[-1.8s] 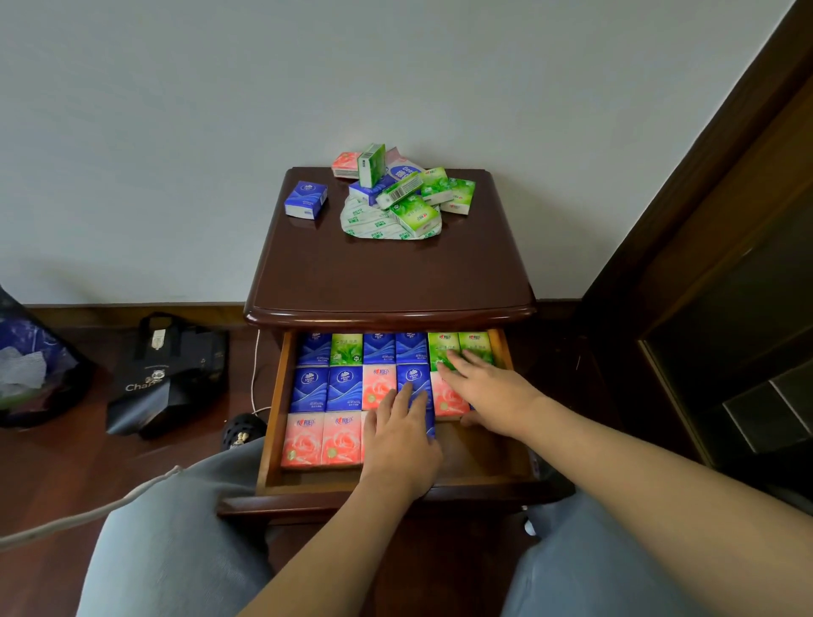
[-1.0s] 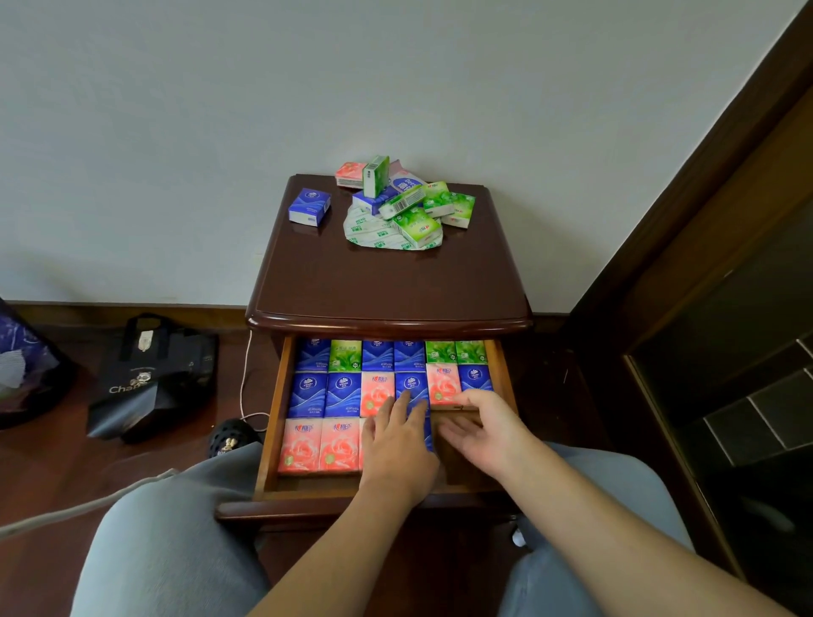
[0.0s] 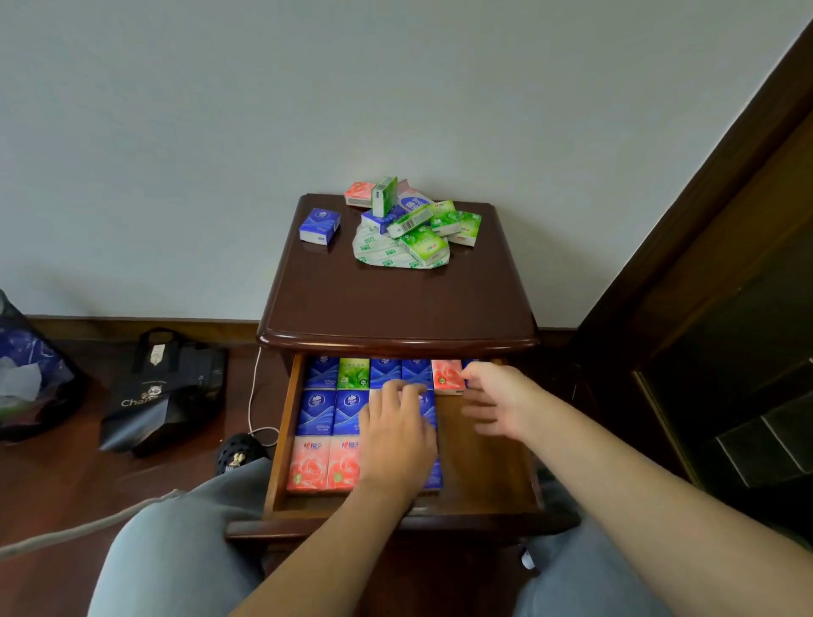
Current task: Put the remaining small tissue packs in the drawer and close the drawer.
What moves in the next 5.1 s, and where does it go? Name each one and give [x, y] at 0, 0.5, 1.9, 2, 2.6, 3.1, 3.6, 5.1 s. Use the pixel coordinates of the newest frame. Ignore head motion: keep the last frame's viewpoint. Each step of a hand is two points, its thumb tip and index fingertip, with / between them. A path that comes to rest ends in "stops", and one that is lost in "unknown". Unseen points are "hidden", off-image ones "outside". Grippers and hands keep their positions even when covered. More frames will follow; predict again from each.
green tissue pack: [424, 244] [424, 244] [403, 284] [402, 283] [404, 279] [474, 390] [457, 418] [453, 414]
blue tissue pack: [320, 225] [320, 225] [323, 222] [323, 226] [339, 296] [385, 414] [397, 437] [492, 426]
left hand: [425, 415]/[421, 382] [375, 317]/[351, 288] [340, 240]/[319, 215] [341, 243]/[320, 226] [353, 309]/[324, 281] [411, 408]/[382, 396] [418, 446]/[394, 411] [443, 429]/[451, 401]
right hand: [457, 377]/[462, 377] [424, 271]/[446, 248] [378, 294]/[399, 263] [377, 296]/[399, 263] [376, 298]/[398, 256] [473, 370]/[468, 358] [459, 424]/[472, 412] [482, 452]/[489, 409]

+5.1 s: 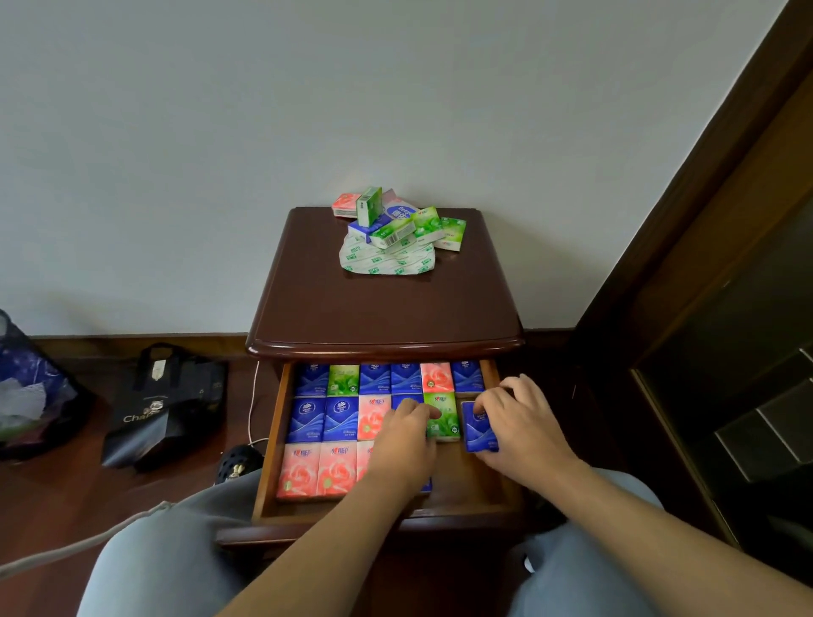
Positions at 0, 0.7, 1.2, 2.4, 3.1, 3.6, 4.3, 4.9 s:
green tissue pack: [427, 224] [427, 224] [427, 224] [443, 219] [456, 266] [457, 261] [480, 330] [467, 447]
green tissue pack: [393, 232] [393, 232] [393, 232] [393, 232] [398, 233] [399, 225] [396, 380] [391, 448]
left hand: [430, 431]/[438, 403] [433, 426]/[449, 404] [429, 370]/[422, 368] [371, 306]/[366, 305] [399, 263]/[397, 254] [399, 265]/[398, 236] [409, 388]/[378, 361] [404, 448]/[389, 434]
right hand: [470, 452]/[475, 410] [466, 435]/[473, 405] [452, 380]/[460, 377] [445, 237]/[452, 216] [451, 280]/[463, 257] [451, 265]/[462, 255] [472, 323]/[495, 297] [449, 466]/[478, 448]

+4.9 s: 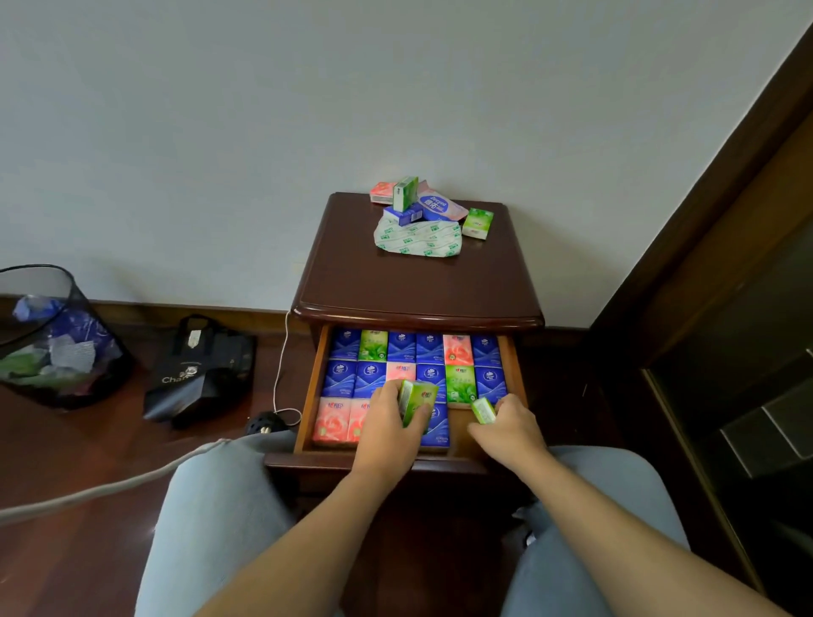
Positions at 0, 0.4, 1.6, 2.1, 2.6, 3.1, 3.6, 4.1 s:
green tissue pack: [484, 411] [464, 433] [466, 432] [467, 425] stops
green tissue pack: [418, 402] [417, 401] [478, 381] [499, 426] [497, 426] [494, 411] stops
left hand: [430, 401]/[417, 389] [428, 400]/[413, 383] [458, 390]/[456, 381] [453, 444]/[463, 413] [450, 442]/[467, 410] [444, 322]/[436, 324] [417, 289]/[408, 289] [419, 255]/[414, 256]
right hand: [467, 426]/[494, 413] [463, 430]/[488, 417] [463, 412]/[479, 352] [494, 439]/[495, 407] [487, 448]/[493, 415] [504, 317]/[504, 320] [471, 265]/[470, 242] [466, 226]/[462, 220]

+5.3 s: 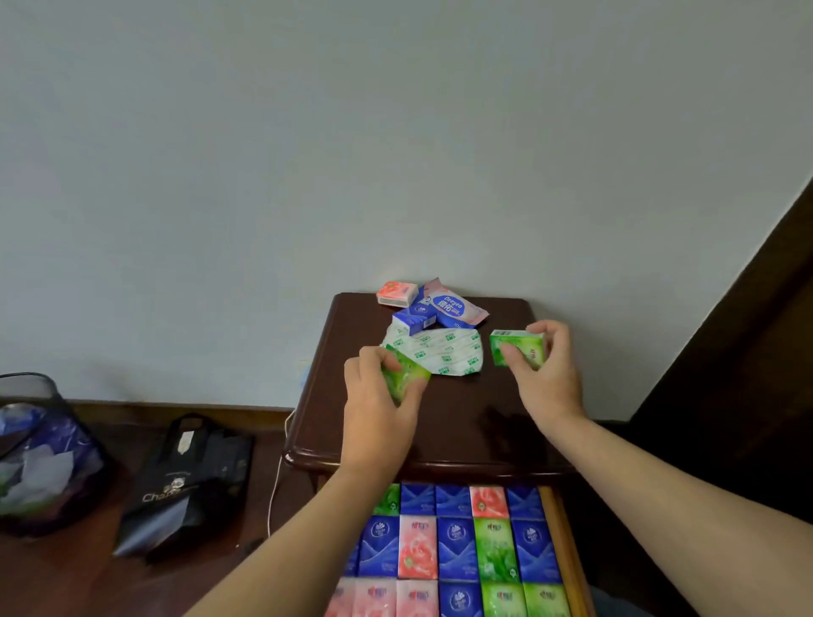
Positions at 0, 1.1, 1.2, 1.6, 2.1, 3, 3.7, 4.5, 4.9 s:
green tissue pack: [517, 347] [368, 527] [360, 521] [345, 510] [322, 518] [338, 511] [341, 507] [347, 515] [347, 515]
green tissue pack: [405, 374] [276, 576] [275, 575] [273, 578] [323, 565] [389, 527] [379, 509] stops
left hand: [424, 379]/[398, 368] [297, 572]/[251, 545] [292, 570]/[246, 540] [272, 570]/[245, 535] [316, 549]/[315, 544] [333, 574]/[345, 512] [355, 573]/[352, 508] [366, 430]/[351, 397] [383, 421]/[362, 384]
right hand: [504, 348]/[532, 333] [357, 524]/[369, 519] [356, 516]/[367, 512] [350, 507]/[368, 494] outside/[331, 516] [379, 521]/[406, 494] [382, 505]/[398, 480] [438, 445]/[452, 481] [419, 334]/[439, 317]

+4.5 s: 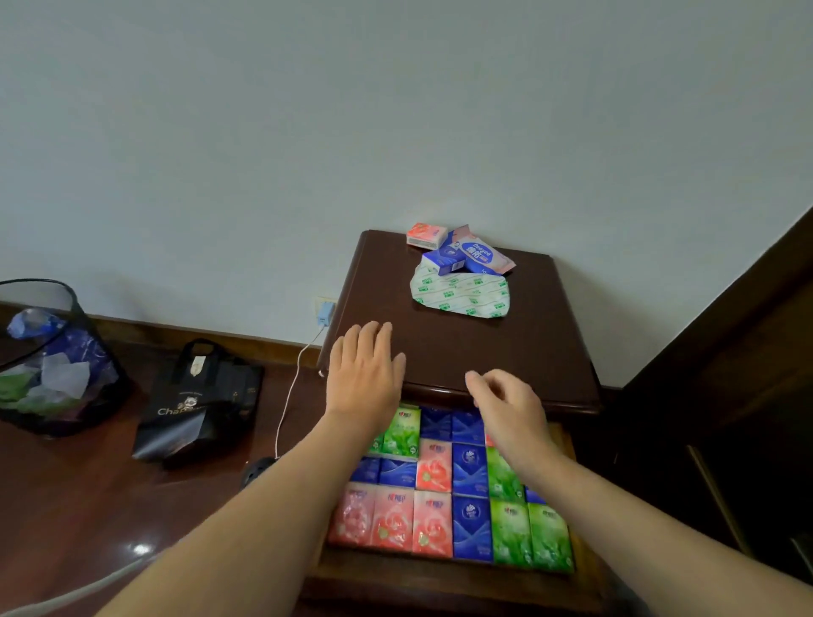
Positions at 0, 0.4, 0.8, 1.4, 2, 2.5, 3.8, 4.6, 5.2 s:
blue tissue pack: [445, 260] [445, 260] [439, 257] [452, 296] [447, 299] [441, 307] [391, 495] [360, 479] hidden
pink tissue pack: [427, 235] [427, 235] [427, 235] [427, 235] [432, 237] [363, 283] [307, 468] [304, 464] [355, 486]
left hand: [399, 356]/[384, 326] [412, 351]/[391, 317] [413, 351]/[392, 317] [402, 301]/[385, 275] [443, 247]/[432, 227] [385, 295]/[355, 264] [297, 471]/[277, 449] [297, 470]/[277, 453] [360, 507]/[332, 455]
right hand: [470, 374]/[480, 406] [451, 275]/[472, 261] [427, 265]/[457, 250] [441, 309]/[465, 281] [440, 313]/[455, 284] [431, 327]/[451, 290] [386, 464]/[391, 475] [375, 474]/[383, 464] [347, 478]/[346, 472]

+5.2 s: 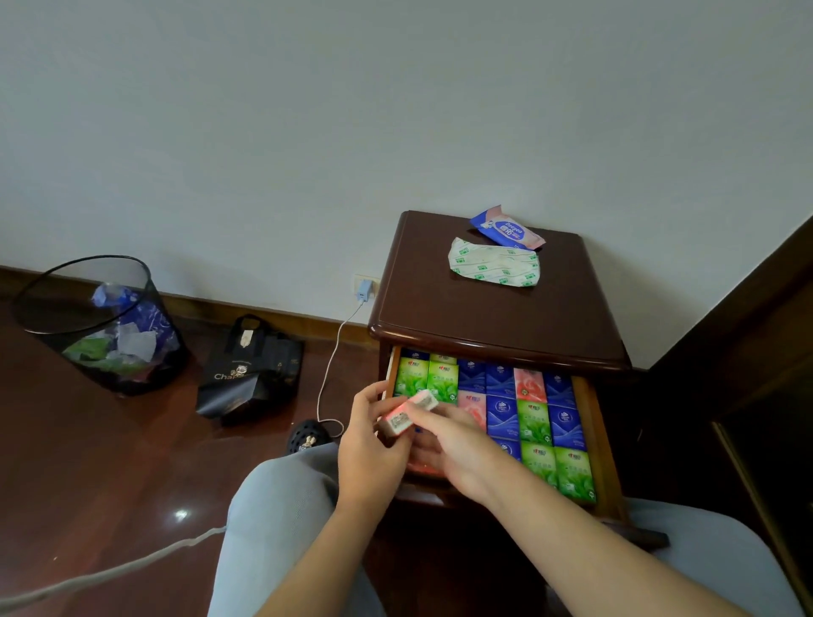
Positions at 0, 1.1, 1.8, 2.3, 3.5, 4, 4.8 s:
blue tissue pack: hidden [405, 419] [407, 410] [409, 397] [412, 374] [414, 366] hidden
pink tissue pack: [408, 413] [438, 426] [439, 413] [440, 399] [442, 376] [443, 370] [451, 372]
left hand: [412, 429]/[390, 386] [402, 442]/[393, 397] [401, 425]/[373, 397] [408, 422]/[378, 396] [407, 422]/[383, 396] [409, 420]/[382, 397] [478, 302]/[448, 271]
right hand: [403, 404]/[400, 404] [427, 441]/[464, 411] [414, 434]/[454, 392] [416, 417]/[459, 381] [415, 393]/[454, 369] [421, 376]/[455, 372] [533, 286]/[546, 288]

